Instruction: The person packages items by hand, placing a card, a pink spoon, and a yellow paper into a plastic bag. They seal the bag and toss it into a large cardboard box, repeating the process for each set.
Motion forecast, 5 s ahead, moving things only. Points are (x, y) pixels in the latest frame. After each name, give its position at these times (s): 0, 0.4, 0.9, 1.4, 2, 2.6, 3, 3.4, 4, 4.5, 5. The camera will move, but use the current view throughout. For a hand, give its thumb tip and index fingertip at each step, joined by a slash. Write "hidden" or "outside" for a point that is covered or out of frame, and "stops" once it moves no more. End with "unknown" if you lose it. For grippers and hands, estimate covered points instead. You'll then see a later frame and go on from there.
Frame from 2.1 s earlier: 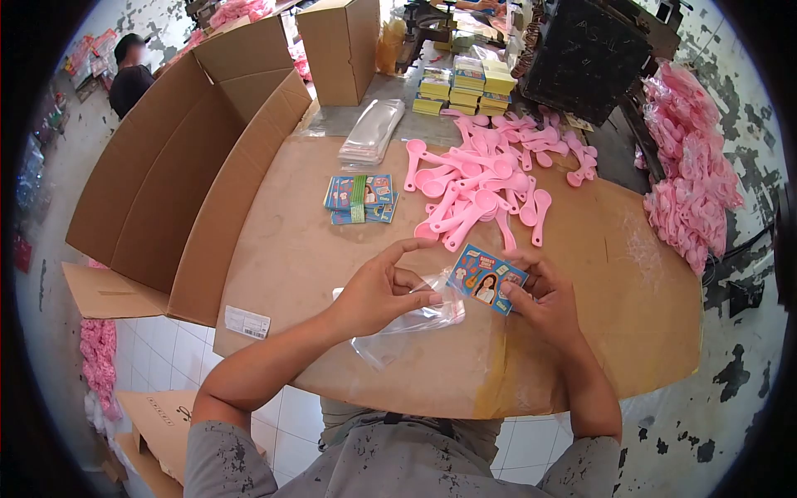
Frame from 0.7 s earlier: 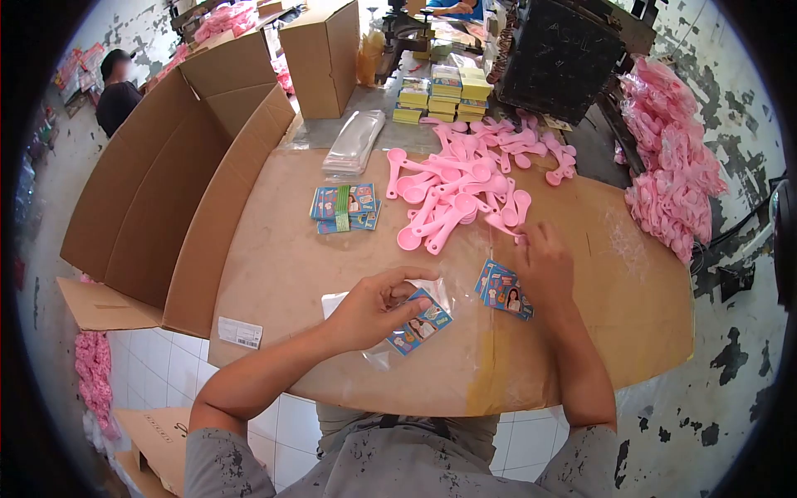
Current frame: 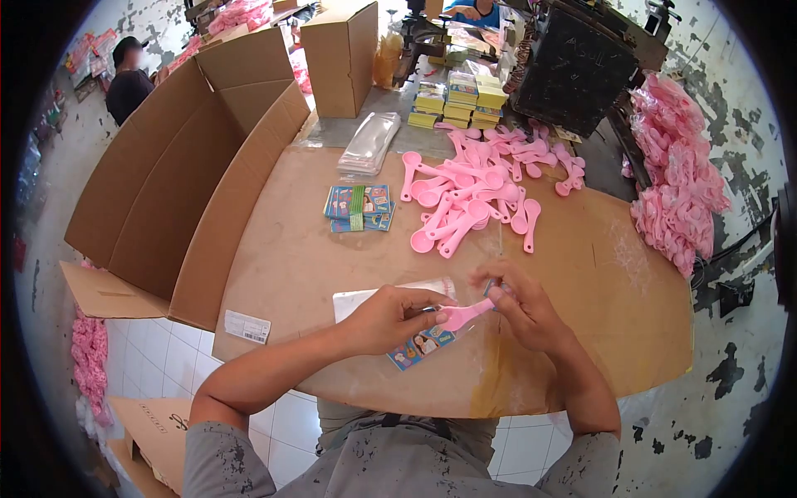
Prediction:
blue picture card with yellow back: (421, 345) (414, 364) (426, 357) (440, 348) (433, 350) (445, 330) (447, 318) (451, 324) (453, 317) (452, 298) (222, 146)
clear plastic bag: (411, 349) (408, 361) (447, 324) (440, 337) (434, 339) (445, 327) (447, 315) (454, 322) (453, 317) (452, 298) (222, 146)
pink plastic spoon: (466, 312) (416, 348) (445, 329) hidden hidden hidden hidden hidden (455, 349) (456, 333) hidden
blue picture card with yellow back: (493, 289) (493, 289) (493, 289) (493, 289) (493, 289) (493, 289) hidden hidden hidden hidden (516, 298)
left hand: (442, 319)/(450, 311) (443, 331)/(461, 317) (435, 332)/(460, 293) (431, 309)/(449, 268) (431, 317)/(450, 275) (435, 296)/(446, 266) (430, 292)/(442, 276) (433, 299)/(446, 289) (434, 299)/(446, 287) (435, 284)/(442, 265) (377, 244)/(376, 209)
right hand: (489, 297)/(476, 279) (500, 304)/(464, 264) (480, 305)/(479, 294) (470, 279)/(472, 260) (538, 265)/(539, 258) (585, 273)/(591, 245) (470, 299)/(463, 284) (483, 298)/(476, 289) (482, 299)/(476, 287) (472, 310)/(467, 290) (526, 293)/(526, 270)

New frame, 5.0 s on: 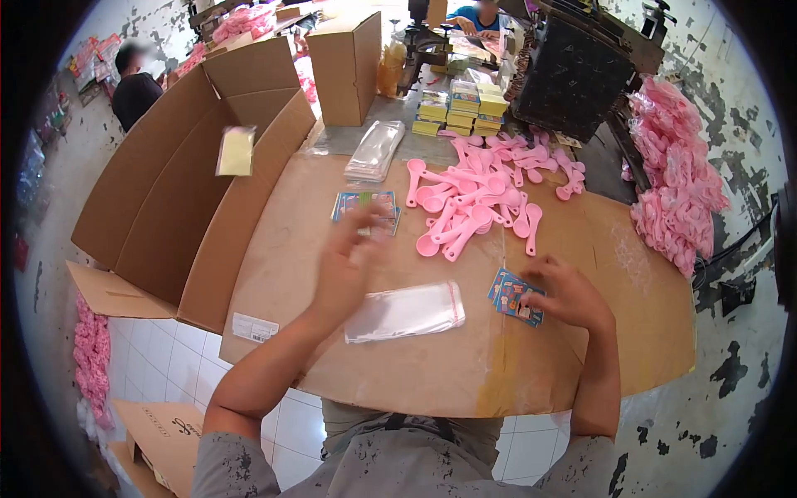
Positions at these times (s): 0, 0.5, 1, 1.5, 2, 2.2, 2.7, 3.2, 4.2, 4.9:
blue picture card with yellow back: (519, 298) (518, 291) (486, 292) (466, 310) (432, 319) (430, 318) (423, 313) (423, 332) (440, 340) (400, 349)
clear plastic bag: (406, 311) (415, 309) (411, 305) (418, 322) (420, 327) (421, 326) (413, 323) (413, 339) (451, 325) (415, 334)
pink plastic spoon: (532, 228) (532, 228) (532, 228) (532, 228) (532, 228) (536, 222) (530, 251) (474, 298) (464, 322) (426, 309)
left hand: (385, 246)/(384, 212) (424, 293)/(425, 282) (427, 283)/(425, 263) (440, 311)/(449, 279) (440, 308)/(450, 281) (440, 305)/(450, 281) (437, 299)/(444, 273) (441, 310)/(449, 296) (448, 344)/(471, 305) (435, 308)/(445, 281)
right hand: (529, 294)/(529, 272) (526, 290)/(528, 273) (494, 299)/(488, 282) (478, 305)/(473, 274) (488, 287)/(485, 279) (536, 251)/(538, 243) (540, 260)/(536, 246) (496, 299)/(486, 275) (480, 308)/(482, 291) (455, 287)/(447, 273)

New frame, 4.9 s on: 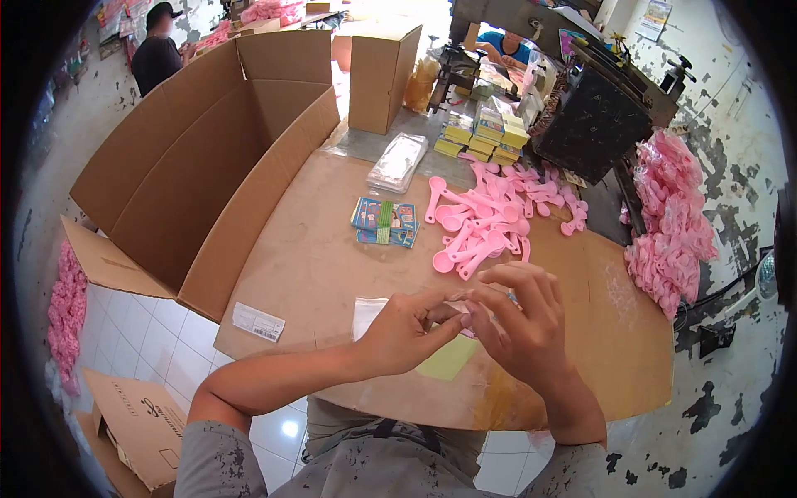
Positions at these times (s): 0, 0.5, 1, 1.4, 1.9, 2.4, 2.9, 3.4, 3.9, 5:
blue picture card with yellow back: (448, 356) (446, 360) (449, 347) (450, 340) (468, 339) (472, 339) (470, 337) (470, 307) (270, 157) hidden
clear plastic bag: (451, 344) (448, 353) (450, 344) (451, 336) (468, 337) (473, 338) (470, 337) (470, 308) (270, 157) hidden
pink plastic spoon: (467, 321) (466, 334) (454, 352) (446, 366) (466, 363) (469, 363) (465, 365) (471, 344) hidden hidden
blue picture card with yellow back: (532, 315) (532, 315) (532, 315) (532, 315) hidden hidden hidden hidden (522, 318) (503, 312)
left hand: (458, 322)/(469, 298) (461, 327)/(473, 299) (461, 308)/(471, 302) (456, 306)/(463, 300) (454, 313)/(458, 305) (448, 317)/(458, 307) (451, 313)/(455, 303) (440, 305)/(443, 298) (437, 314)/(445, 292) (438, 298)/(439, 294)
right hand: (485, 304)/(484, 290) (575, 296)/(577, 291) (616, 300)/(625, 284) (476, 323)/(469, 308) (487, 316)/(483, 310) (498, 319)/(491, 315) (490, 325)/(486, 302) (505, 316)/(502, 292) (530, 322)/(534, 304) (503, 317)/(498, 307)

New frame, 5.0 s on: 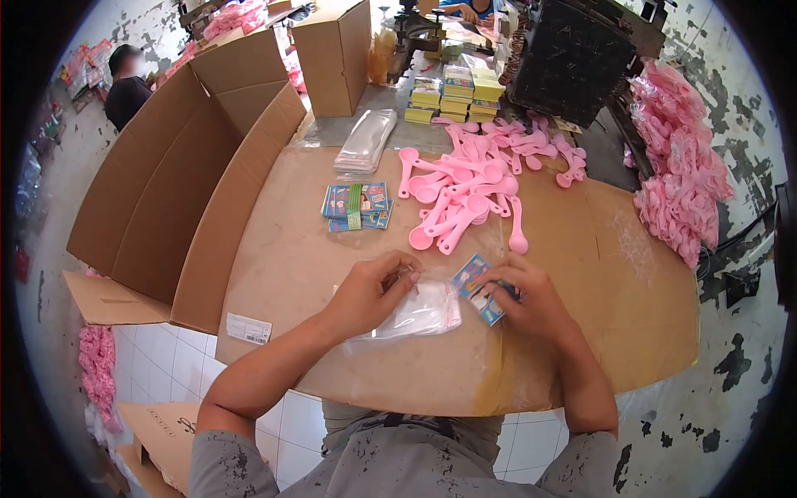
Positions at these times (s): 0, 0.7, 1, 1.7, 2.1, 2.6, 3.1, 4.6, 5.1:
blue picture card with yellow back: (483, 289) (477, 282) (479, 293) (420, 314) (418, 321) (421, 328) (402, 339) (423, 364) (406, 373)
clear plastic bag: (405, 309) (390, 318) (391, 323) (397, 330) (398, 332) (401, 340) (401, 342) (454, 327) (440, 340)
pink plastic spoon: (517, 225) (517, 225) (517, 225) (517, 225) (546, 236) (481, 274) (397, 349) hidden hidden
left hand: (413, 280)/(414, 275) (417, 276)/(419, 260) (428, 294)/(433, 270) (429, 301)/(437, 275) (430, 302)/(438, 282) (435, 307)/(446, 290) (434, 297)/(444, 284) (450, 307)/(469, 279) (454, 318)/(471, 290)
right hand: (491, 291)/(484, 281) (490, 286)/(484, 266) (489, 292)/(482, 263) (495, 262)/(490, 250) (547, 242)/(550, 226) (502, 264)/(511, 225) (469, 306)/(465, 275) (500, 279)/(509, 277) (477, 279)/(472, 268)

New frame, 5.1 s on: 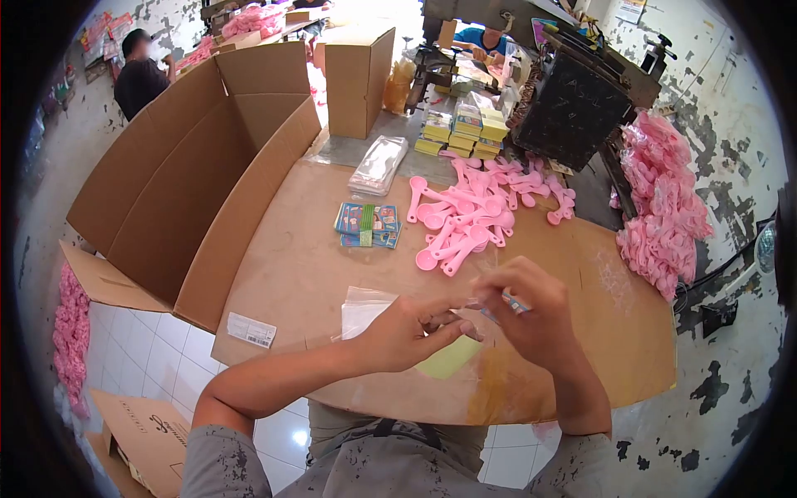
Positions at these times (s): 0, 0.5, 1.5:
blue picture card with yellow back: (448, 356) (441, 352) (445, 339)
clear plastic bag: (455, 344) (445, 341) (448, 328)
left hand: (464, 327)/(479, 303) (456, 327)/(461, 301) (450, 305)/(460, 288)
right hand: (489, 293)/(487, 283) (468, 310)/(470, 294) (613, 278)/(619, 255)

